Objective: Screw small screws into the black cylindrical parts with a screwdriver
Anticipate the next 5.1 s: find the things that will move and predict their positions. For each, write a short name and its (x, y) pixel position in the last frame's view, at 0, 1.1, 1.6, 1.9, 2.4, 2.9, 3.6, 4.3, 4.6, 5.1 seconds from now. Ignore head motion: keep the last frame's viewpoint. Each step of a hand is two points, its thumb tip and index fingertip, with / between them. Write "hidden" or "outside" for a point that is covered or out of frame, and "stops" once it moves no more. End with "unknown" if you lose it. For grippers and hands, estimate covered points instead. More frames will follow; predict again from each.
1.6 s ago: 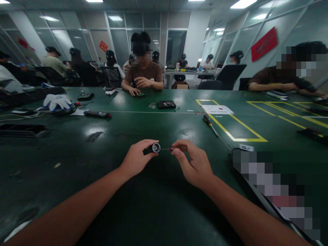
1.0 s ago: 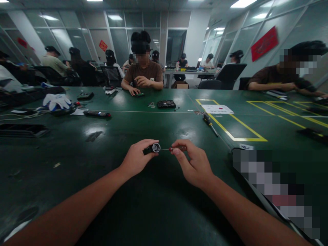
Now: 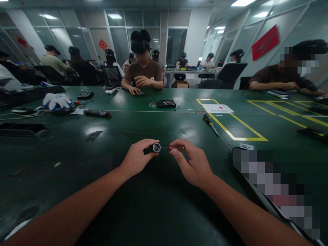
small red-handled screwdriver: (171, 148) (176, 144) (174, 143) (175, 143) (175, 143) (175, 144) (174, 146) (175, 143) stops
right hand: (173, 150)/(170, 146) (181, 135)/(177, 140) (180, 137)/(176, 139) (180, 138)/(176, 139) (180, 138)/(176, 139) (180, 139)/(175, 140) (178, 141)/(174, 140) (180, 137)/(176, 141) (186, 133)/(182, 137) (182, 136)/(177, 138)

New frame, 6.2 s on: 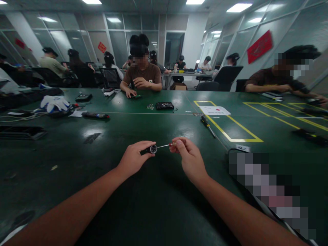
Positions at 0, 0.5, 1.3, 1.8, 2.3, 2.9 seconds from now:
black cylindrical part with silver rim: (150, 150) (151, 150) (152, 152) (149, 149) (149, 153) (152, 159)
left hand: (153, 154)/(157, 143) (154, 154)/(157, 143) (153, 155)/(158, 146) (152, 152)/(155, 142) (151, 156)/(156, 149) (157, 161)/(157, 160)
right hand: (176, 140)/(172, 141) (183, 135)/(179, 139) (176, 142)/(172, 144) (177, 140)/(174, 142) stops

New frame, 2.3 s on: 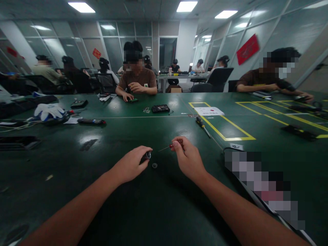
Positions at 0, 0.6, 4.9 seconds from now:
black cylindrical part with silver rim: (146, 156) (149, 162) hidden
small red-handled screwdriver: (171, 146) (171, 146) (177, 137)
left hand: (148, 159)/(153, 152) (154, 164)/(155, 163) unknown
right hand: (174, 141)/(171, 143) (174, 141)/(171, 143) (175, 139)/(173, 135)

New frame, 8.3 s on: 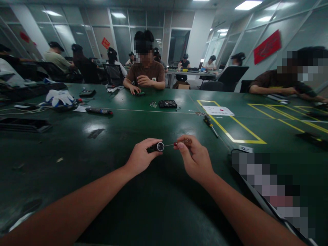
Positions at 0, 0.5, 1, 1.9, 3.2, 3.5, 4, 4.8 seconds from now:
right hand: (179, 143)/(177, 141) (179, 141)/(176, 139) (180, 142)/(173, 148) (183, 135)/(179, 138) (181, 137)/(178, 139) (187, 132)/(184, 137) (180, 137)/(177, 138) (182, 135)/(179, 138)

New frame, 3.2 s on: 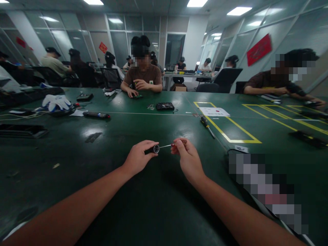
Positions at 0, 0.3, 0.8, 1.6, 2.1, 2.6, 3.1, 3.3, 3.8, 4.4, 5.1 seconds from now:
right hand: (178, 138)/(175, 141) (183, 134)/(181, 138) (176, 139)/(174, 140) (178, 137)/(176, 140) (182, 135)/(180, 139) (176, 140)/(174, 141) (178, 137)/(176, 140) (180, 135)/(177, 140) (181, 135)/(179, 139) (180, 137)/(174, 143) (182, 135)/(180, 139)

